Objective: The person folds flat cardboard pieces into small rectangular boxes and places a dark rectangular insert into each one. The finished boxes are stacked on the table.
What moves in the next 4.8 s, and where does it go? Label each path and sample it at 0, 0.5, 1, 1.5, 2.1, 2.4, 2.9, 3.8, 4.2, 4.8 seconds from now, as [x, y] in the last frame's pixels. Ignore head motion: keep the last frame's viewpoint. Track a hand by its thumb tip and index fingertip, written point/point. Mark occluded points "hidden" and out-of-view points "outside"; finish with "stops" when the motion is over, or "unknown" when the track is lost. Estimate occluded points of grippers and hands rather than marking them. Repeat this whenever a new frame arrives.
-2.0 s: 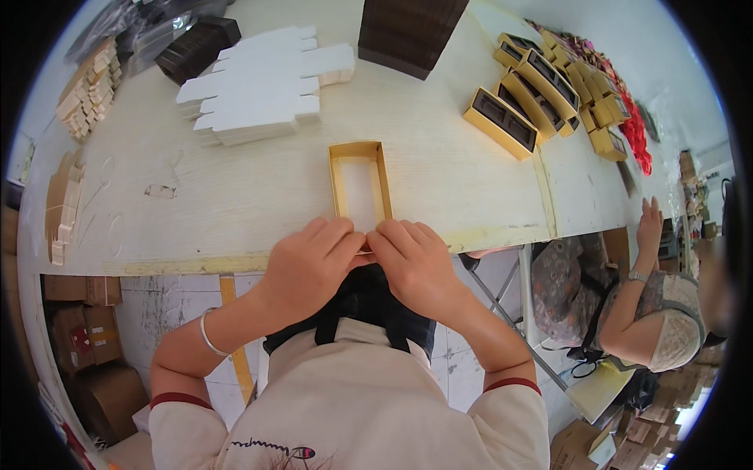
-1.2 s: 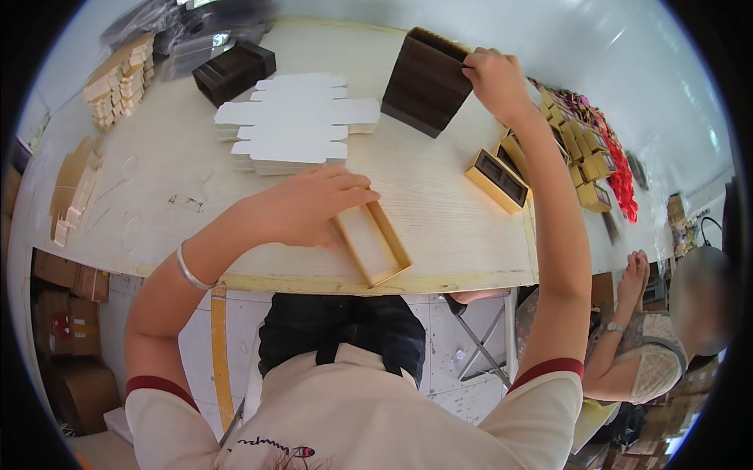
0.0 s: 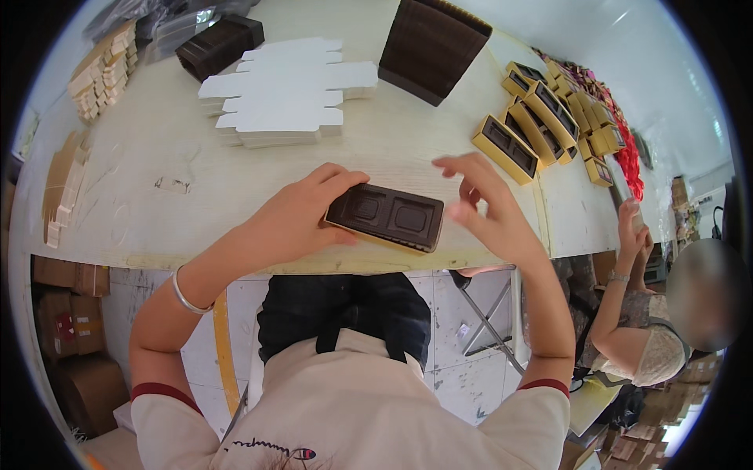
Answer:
gold cardboard box: [286, 86] [286, 86] [286, 86] [286, 86] [286, 86] [286, 86] [289, 86] [286, 68] [386, 231] [383, 210]
left hand: [350, 240]/[365, 182] [330, 237]/[374, 180] [335, 236]/[369, 169] [348, 260]/[371, 197] [346, 253]/[376, 193] [355, 262]/[374, 189] [263, 129]/[265, 89] [227, 111]/[231, 102] [373, 285]/[374, 272] [367, 251]/[365, 242]
right hand: [436, 204]/[434, 173] [422, 270]/[411, 222] [419, 248]/[419, 201] [418, 227]/[422, 202] [415, 250]/[430, 195] [405, 256]/[405, 212] [606, 113]/[604, 99] [408, 202]/[420, 164] [426, 284]/[433, 265] [417, 253]/[416, 244]

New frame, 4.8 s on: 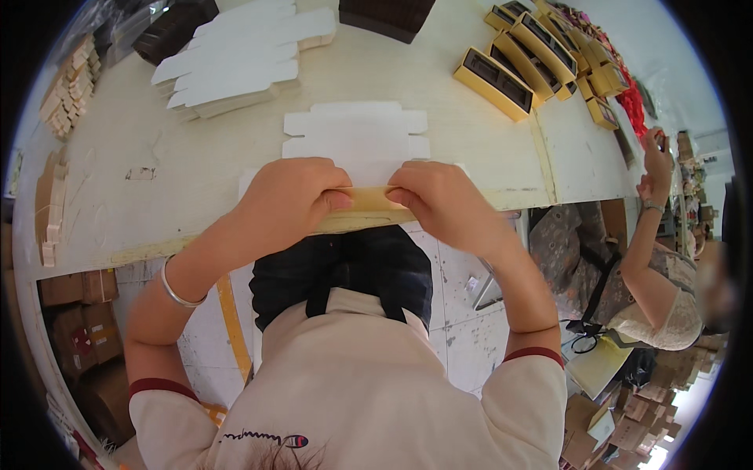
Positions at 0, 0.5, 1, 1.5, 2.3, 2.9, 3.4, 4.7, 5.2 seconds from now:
gold cardboard box: [358, 162] [364, 194] [350, 205] [347, 197] [360, 185] [368, 172] [362, 170] [369, 159] [359, 183]
left hand: [342, 209]/[339, 199] [324, 202]/[329, 187] [329, 164]/[340, 166] [334, 167]/[342, 168] [355, 223]/[350, 173] [355, 237]/[349, 211] [362, 224]/[358, 218] [333, 226]/[320, 203] [331, 225]/[340, 188]
right hand: [399, 205]/[397, 196] [388, 260]/[373, 216] [380, 267]/[378, 238] [358, 233]/[365, 205] [381, 218]/[365, 196] [383, 232]/[391, 217] [399, 247]/[374, 213] [392, 197]/[384, 177] outside

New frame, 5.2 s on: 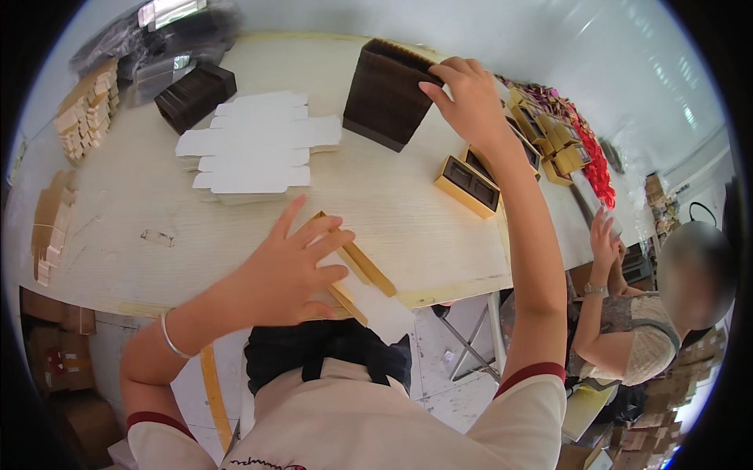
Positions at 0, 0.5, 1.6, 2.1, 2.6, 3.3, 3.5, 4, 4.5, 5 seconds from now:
gold cardboard box: [355, 276] [361, 254] [366, 270] [361, 260] [361, 260] [360, 275] [353, 274] [350, 268] [358, 285] [352, 283]
dark brown plastic insert: [409, 55] [445, 29] [415, 194] [415, 194] [415, 194] [415, 194] [415, 194] [412, 263] [361, 277] [355, 276]
left hand: [332, 309]/[341, 280] [361, 332]/[365, 315] [344, 332]/[355, 308] [359, 311]/[353, 310] [362, 298]/[359, 272] [340, 300]/[374, 253] [322, 292]/[353, 238] [327, 297]/[340, 232] [320, 302]/[345, 246] [327, 302]/[349, 241]
right hand: [429, 85]/[435, 77] [462, 52]/[470, 69] [377, 315]/[385, 308] [384, 331]/[373, 313] [371, 297]/[384, 276] [391, 312]/[386, 302] [420, 259]/[415, 239] [453, 225]/[444, 234] [413, 302]/[401, 267] [388, 310]/[373, 279]

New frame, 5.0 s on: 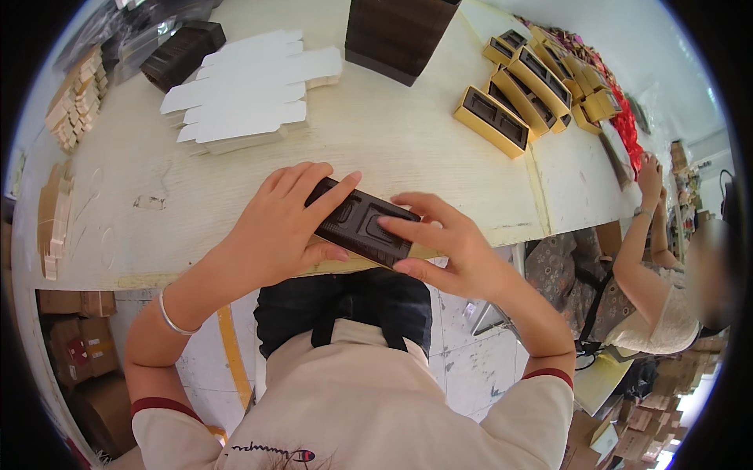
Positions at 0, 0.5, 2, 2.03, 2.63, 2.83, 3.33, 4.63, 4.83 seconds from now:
gold cardboard box: [247, 86] [247, 86] [247, 86] [247, 86] [237, 67] [306, 179] [355, 193] [359, 211] [385, 243]
right hand: [403, 262]/[384, 225] [399, 256]/[380, 228] [534, 71]/[539, 38] [493, 78]/[492, 39] [299, 102]/[292, 87] [391, 232]/[377, 213] [407, 255]/[397, 242] [408, 240]/[405, 211] [427, 206]/[424, 170]

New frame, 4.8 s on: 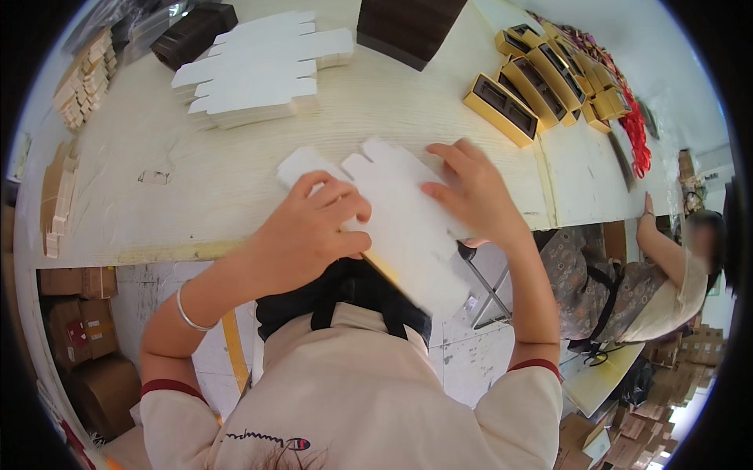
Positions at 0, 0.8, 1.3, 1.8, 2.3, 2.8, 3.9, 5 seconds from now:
gold cardboard box: [388, 223] [344, 199] [330, 202] [334, 186] [361, 196] [366, 198] [349, 181] [346, 223]
left hand: [354, 249]/[362, 240] [348, 167]/[374, 153] [347, 181]/[357, 180] [340, 223]/[340, 202] [330, 268]/[352, 221] [345, 256]/[350, 233] [365, 221]/[364, 196] [316, 215]/[317, 207]
right hand: [432, 189]/[430, 152] [388, 235]/[395, 220] [371, 249]/[378, 232] [430, 177]/[420, 161] [378, 258]/[381, 222] [379, 259]/[385, 249] [371, 231]/[379, 215] [412, 245]/[404, 200]

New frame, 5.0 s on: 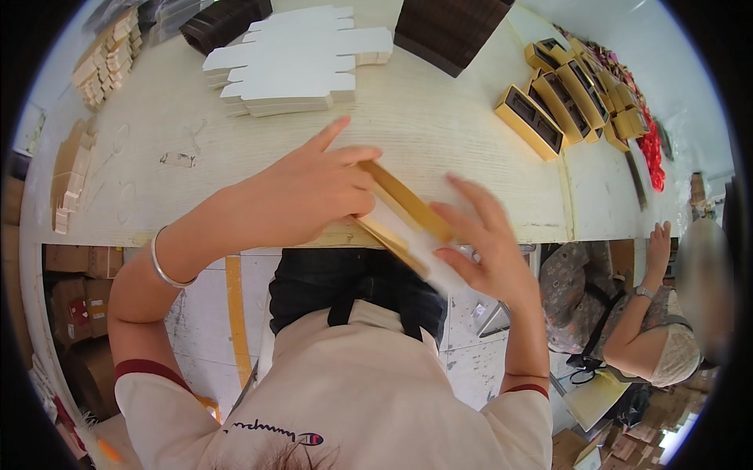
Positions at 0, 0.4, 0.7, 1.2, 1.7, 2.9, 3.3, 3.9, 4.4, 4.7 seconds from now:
gold cardboard box: [400, 221] [383, 202] [387, 200] [390, 188] [390, 183] [391, 189] [391, 183] [400, 183] [392, 193] [409, 210]
dark brown plastic insert: hidden hidden hidden hidden hidden outside outside outside [451, 203] [411, 198]
left hand: [347, 210]/[350, 203] [344, 259]/[358, 237] [361, 254]/[365, 232] [376, 245]/[380, 241] [383, 232]/[390, 197] [348, 182]/[375, 141] [353, 197]/[366, 143] [357, 215]/[365, 153] [362, 220]/[380, 145] [364, 226]/[391, 155]
right hand: [440, 249]/[438, 204] [419, 269]/[405, 222] [410, 250]/[413, 239] [420, 264]/[412, 238] [402, 227]/[414, 199] [413, 234]/[424, 217] [407, 228]/[418, 209] [490, 7]/[499, 6] [491, 177]/[466, 160] [445, 186]/[440, 161]

